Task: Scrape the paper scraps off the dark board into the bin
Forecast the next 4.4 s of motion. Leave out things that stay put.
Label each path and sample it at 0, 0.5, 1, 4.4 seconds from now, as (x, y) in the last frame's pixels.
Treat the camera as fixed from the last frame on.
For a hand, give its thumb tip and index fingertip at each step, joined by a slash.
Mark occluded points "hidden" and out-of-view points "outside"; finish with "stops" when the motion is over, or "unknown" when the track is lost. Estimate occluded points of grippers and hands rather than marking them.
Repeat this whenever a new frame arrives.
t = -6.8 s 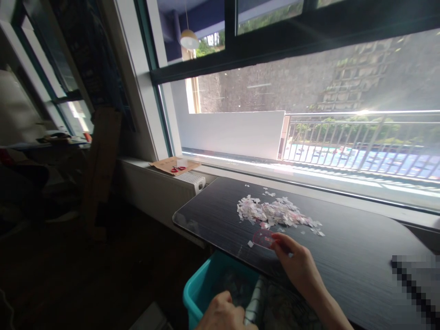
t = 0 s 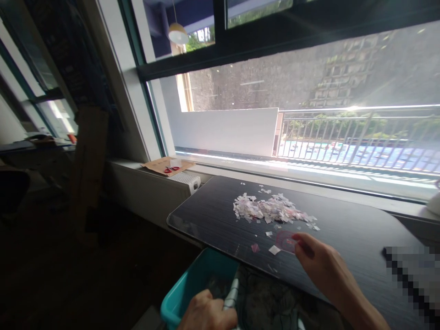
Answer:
transparent pink protractor: (286, 242) (278, 235) (277, 229) (285, 259)
right hand: (295, 244)/(289, 238) (286, 236)/(280, 230) (285, 232)/(280, 228) (298, 264)/(291, 258)

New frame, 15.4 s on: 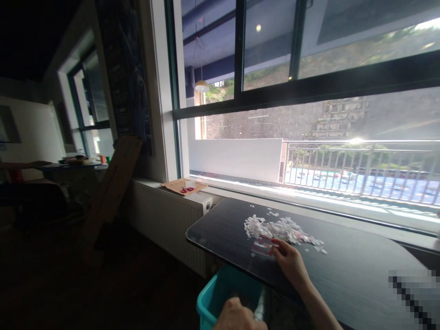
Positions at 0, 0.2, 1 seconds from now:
transparent pink protractor: (262, 246) (260, 255) (268, 244)

